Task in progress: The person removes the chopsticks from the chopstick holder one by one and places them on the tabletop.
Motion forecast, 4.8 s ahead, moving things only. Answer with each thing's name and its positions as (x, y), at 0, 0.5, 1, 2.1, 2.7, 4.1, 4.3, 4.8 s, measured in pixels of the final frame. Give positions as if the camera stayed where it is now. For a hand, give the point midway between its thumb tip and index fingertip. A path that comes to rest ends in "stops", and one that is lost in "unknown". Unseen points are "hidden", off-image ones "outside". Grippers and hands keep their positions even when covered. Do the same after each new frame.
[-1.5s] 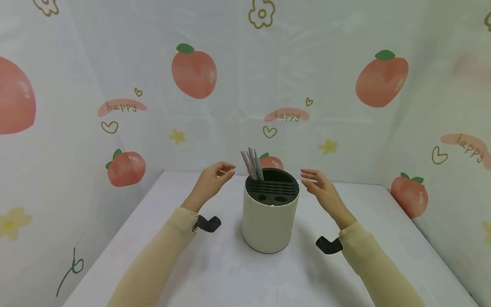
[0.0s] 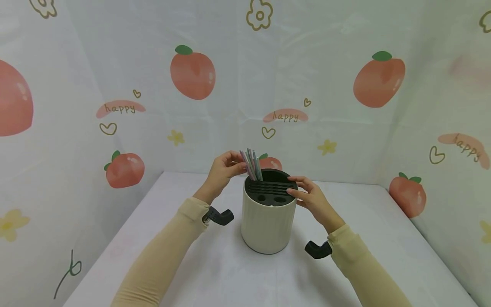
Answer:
purple chopstick: (250, 172) (241, 147) (211, 164) (215, 236) stops
pink chopstick: hidden hidden (248, 169) (248, 169) (248, 169) (249, 171) (249, 169) (219, 128)
left hand: (243, 164) (228, 125) (203, 130) (217, 210) (218, 210) (245, 169) (245, 167) (206, 107)

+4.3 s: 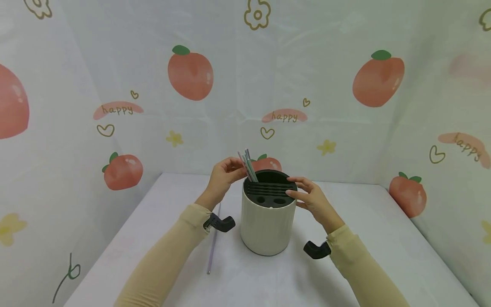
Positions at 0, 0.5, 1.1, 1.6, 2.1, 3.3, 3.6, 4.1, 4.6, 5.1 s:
pink chopstick: (248, 171) (217, 129) (199, 206) (202, 233) (204, 236) stops
green chopstick: hidden (246, 171) (246, 171) (246, 171) (246, 171) (246, 171) (247, 171) (248, 171) (236, 157) (195, 169)
left hand: (243, 168) (204, 108) (198, 176) (205, 210) (208, 216) (229, 170) (240, 168) (243, 171) (222, 144) (183, 141)

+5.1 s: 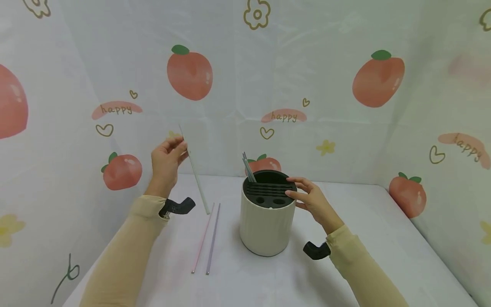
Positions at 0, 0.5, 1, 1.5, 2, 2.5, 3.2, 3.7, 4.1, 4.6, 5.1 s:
green chopstick: (194, 170) (190, 230) (193, 239) stops
blue chopstick: hidden hidden hidden hidden hidden hidden (250, 171) (251, 171) (250, 167) (208, 126) (188, 207)
left hand: (182, 141) (195, 202) (199, 216) (200, 218) (203, 205) (232, 165) (244, 166) (245, 166) (242, 155) (182, 97) (188, 169)

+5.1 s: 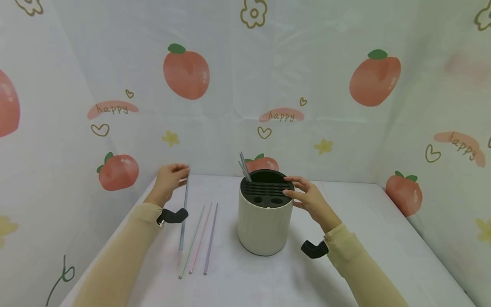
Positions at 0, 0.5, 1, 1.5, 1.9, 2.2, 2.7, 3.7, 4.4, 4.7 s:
blue chopstick: (185, 208) (181, 241) (183, 245) stops
green chopstick: (245, 172) (245, 172) (245, 172) (245, 172) (245, 172) (245, 172) (246, 174) (230, 148) (186, 184) (179, 219)
left hand: (185, 169) (186, 209) (190, 216) (190, 216) (199, 186) (221, 166) (239, 169) (213, 127) (179, 148) (179, 187)

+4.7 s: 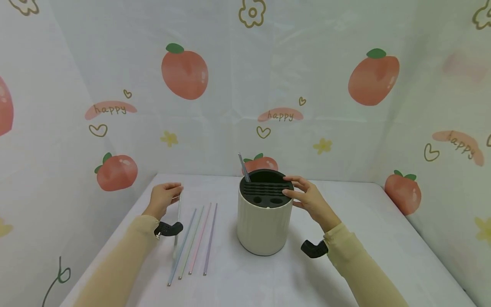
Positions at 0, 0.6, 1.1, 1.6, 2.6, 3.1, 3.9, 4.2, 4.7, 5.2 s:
green chopstick: (178, 220) (172, 244) (173, 245) (171, 250) stops
blue chopstick: hidden hidden hidden hidden (247, 172) (246, 170) (217, 134) (185, 142) (165, 210) (160, 243)
left hand: (178, 187) (179, 216) (181, 220) (183, 213) (240, 167) (242, 168) (203, 111) (171, 113) (166, 179) (166, 216)

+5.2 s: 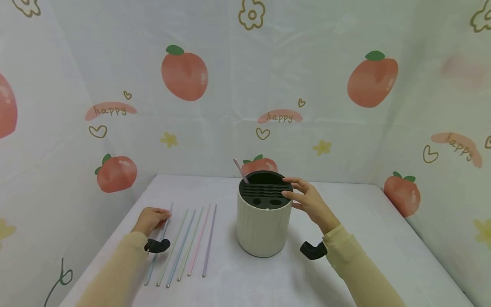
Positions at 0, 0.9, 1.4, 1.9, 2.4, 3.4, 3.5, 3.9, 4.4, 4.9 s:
purple chopstick: (242, 173) (242, 173) (242, 173) (242, 173) (242, 173) (223, 140) (209, 128) (166, 163) (152, 231) (154, 247)
left hand: (165, 217) (170, 224) (178, 202) (218, 170) (235, 169) (206, 114) (189, 100) (158, 128) (156, 197) (159, 218)

